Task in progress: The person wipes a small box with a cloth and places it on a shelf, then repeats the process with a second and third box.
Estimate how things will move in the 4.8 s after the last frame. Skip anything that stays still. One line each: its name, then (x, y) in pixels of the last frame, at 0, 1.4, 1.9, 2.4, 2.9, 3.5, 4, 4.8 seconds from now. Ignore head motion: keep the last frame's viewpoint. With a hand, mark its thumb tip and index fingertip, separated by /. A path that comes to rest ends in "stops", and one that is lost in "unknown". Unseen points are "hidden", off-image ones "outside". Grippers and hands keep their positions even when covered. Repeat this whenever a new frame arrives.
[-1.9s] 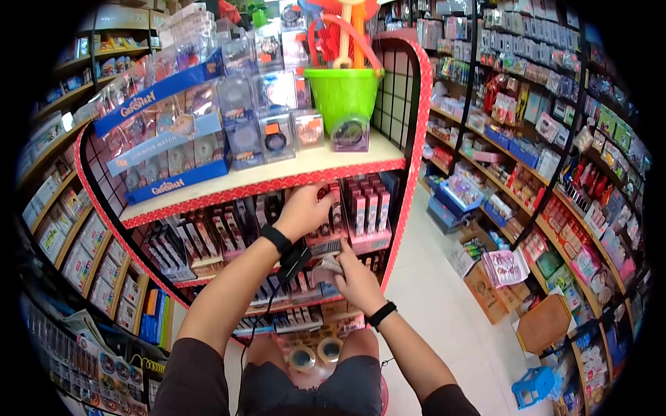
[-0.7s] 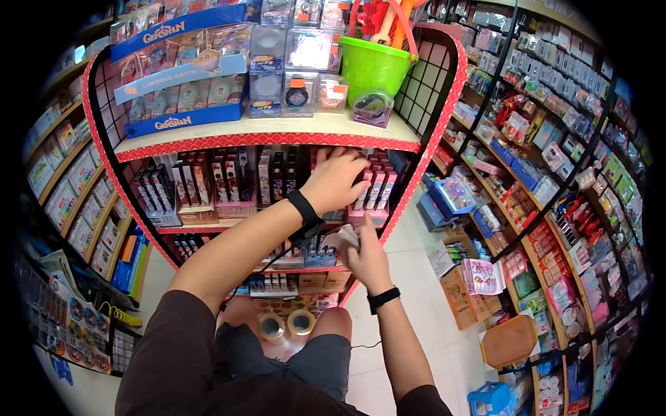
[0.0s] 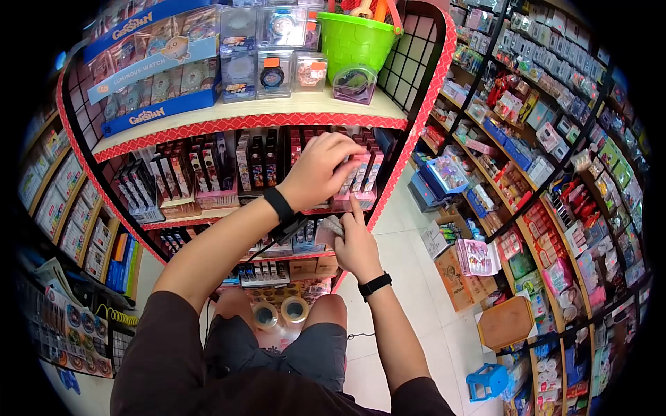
grey cleaning cloth: (333, 228) (330, 318) (312, 327) (350, 272) (297, 298) (322, 303) (300, 300) (340, 286)
slim pink and blue box: (350, 177) (308, 361) (299, 309) (320, 330) (284, 286) (313, 301) (293, 285) (313, 306)
left hand: (356, 160)/(358, 149) (312, 327)/(312, 311) (294, 283)/(297, 263) (316, 300)/(324, 276) (273, 275)/(276, 241) (296, 291)/(312, 263) (291, 279)/(298, 252) (311, 314)/(318, 296)
right hand: (344, 236)/(345, 227) (323, 340)/(331, 317) (297, 356)/(305, 336) (332, 298)/(344, 279) (289, 339)/(282, 315) (309, 327)/(309, 311) (296, 327)/(295, 312) (328, 304)/(337, 298)

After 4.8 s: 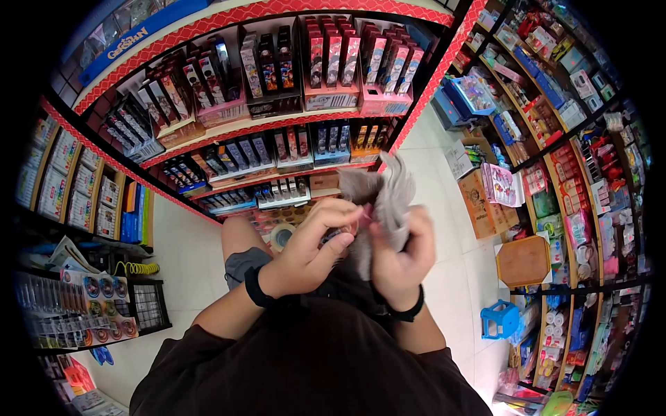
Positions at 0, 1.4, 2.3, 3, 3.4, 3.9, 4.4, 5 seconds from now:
grey cleaning cloth: (383, 203) (361, 224) (382, 173) (385, 121) (378, 128) (380, 128) (391, 148) (345, 219)
slim pink and blue box: (347, 229) (327, 159) (381, 64) stops
slim pink and blue box: (395, 69) (395, 69) (395, 69) (395, 69) (395, 69) (400, 59) (365, 133) (318, 241)
left hand: (345, 239)/(354, 215) (333, 164)/(302, 110) (381, 49)/(379, 32) (391, 57)/(390, 42) (396, 60)/(393, 43) (414, 40)/(402, 36) (345, 108)/(342, 80) (317, 192)/(325, 189)
right hand: (367, 226)/(381, 218) (372, 211)/(371, 199) (390, 159)/(391, 152) (390, 127)/(391, 119) (386, 127)/(390, 123) (385, 130)/(388, 127) (406, 150)/(406, 141) (334, 208)/(341, 189)

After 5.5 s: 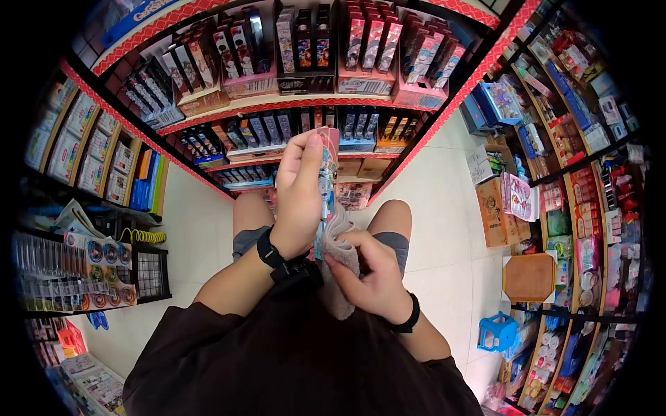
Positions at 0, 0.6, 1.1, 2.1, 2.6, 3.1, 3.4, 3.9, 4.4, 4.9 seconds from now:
grey cleaning cloth: (340, 255) (402, 201) (390, 211) (349, 255) (385, 257) (362, 254) (347, 254) (391, 240) (367, 241) (371, 233)
slim pink and blue box: (326, 192) (364, 239) (356, 236) (351, 204) (365, 238) (352, 217) (329, 187) (355, 237) (308, 185) (323, 169)
left hand: (313, 136)/(327, 140) (366, 211)/(373, 196) (361, 223)/(369, 197) (348, 173)/(351, 140) (370, 239)/(388, 200) (352, 218)/(353, 177) (331, 164)/(323, 121) (369, 248)/(371, 229) (291, 141)/(307, 139) (340, 173)/(353, 169)
right hand: (331, 259)/(336, 241) (387, 215)/(405, 195) (374, 227)/(391, 212) (334, 266)/(346, 248) (377, 245)/(405, 236) (351, 258)/(364, 240) (338, 262)/(342, 246) (386, 243)/(394, 232) (377, 230)/(382, 215) (371, 226)/(390, 215)

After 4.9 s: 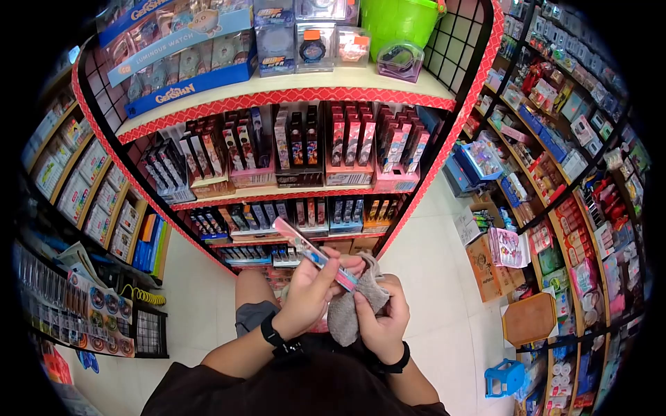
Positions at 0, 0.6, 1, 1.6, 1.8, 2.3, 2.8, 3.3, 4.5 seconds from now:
grey cleaning cloth: (354, 304) (357, 301) (361, 304) (386, 275) (384, 260) (395, 262) (402, 239) (394, 235) (398, 244)
slim pink and blue box: (314, 255) (319, 257) (338, 235) (383, 206) (396, 153) (414, 151) (411, 157) (406, 150) (406, 151)
left hand: (328, 259)/(338, 254) (322, 259)/(332, 254) (364, 247)/(351, 240) (391, 199)/(388, 179) (402, 159)/(395, 138) (420, 158)/(423, 124) (420, 155)/(430, 130) (414, 129)/(414, 117) (432, 141)/(430, 127)
right hand: (353, 298)/(368, 288) (356, 297)/(369, 288) (362, 281)/(369, 263) (394, 238)/(389, 232) (394, 228)/(392, 225) (403, 230)/(403, 225) (405, 210)/(416, 191) (397, 208)/(415, 179) (403, 217)/(418, 178)

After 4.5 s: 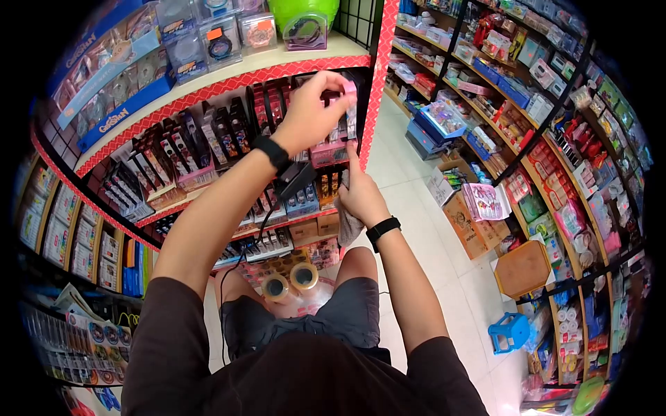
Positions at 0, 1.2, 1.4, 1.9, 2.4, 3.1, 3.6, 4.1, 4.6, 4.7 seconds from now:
grey cleaning cloth: (348, 213) (269, 258) (264, 286) (296, 266) (270, 272) (305, 241) (286, 267) (279, 282) (312, 284) (319, 276)
slim pink and blue box: (351, 110) (267, 263) (254, 236) (283, 270) (253, 247) (291, 283) (257, 243) (269, 242) (313, 259) (314, 263)
left hand: (350, 100)/(346, 87) (245, 221)/(254, 209) (225, 209)/(239, 196) (265, 242)/(273, 220) (226, 224)/(227, 198) (273, 269)/(279, 226) (223, 244)/(245, 205) (255, 232)/(256, 207) (300, 267)/(305, 256) (307, 277)/(307, 269)
right hand: (348, 185)/(355, 143) (260, 256)/(262, 238) (259, 291)/(254, 272) (290, 251)/(297, 232) (271, 293)/(259, 270) (292, 266)/(282, 239) (272, 307)/(250, 289) (278, 298)/(270, 279) (321, 273)/(324, 260) (327, 270)/(328, 254)

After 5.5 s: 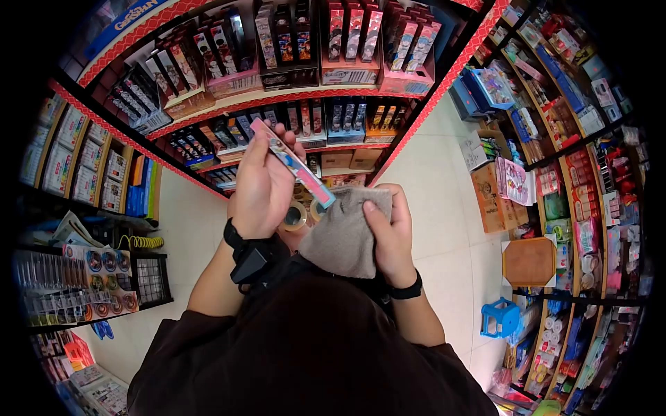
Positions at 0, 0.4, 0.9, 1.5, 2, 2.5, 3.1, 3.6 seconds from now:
grey cleaning cloth: (347, 234) (339, 232) (360, 251) (395, 206) (396, 225) (399, 234) (418, 217) (518, 274)
slim pink and blue box: (292, 164) (326, 181) (358, 165) (463, 56) (447, 52) (445, 55) hidden hidden
left hand: (261, 131)/(275, 124) (290, 135)/(300, 134) (331, 122)/(340, 112) (459, 58)/(467, 42) (453, 44)/(454, 30) (433, 55)/(454, 30) (401, 224)/(425, 189) (387, 168)/(395, 163)
right hand: (362, 206)/(368, 193) (369, 199)/(372, 192) (365, 217)/(367, 191) (408, 166)/(406, 157) (405, 191)/(401, 183) (399, 206)/(405, 191) (430, 240)/(425, 216) (523, 290)/(526, 278)

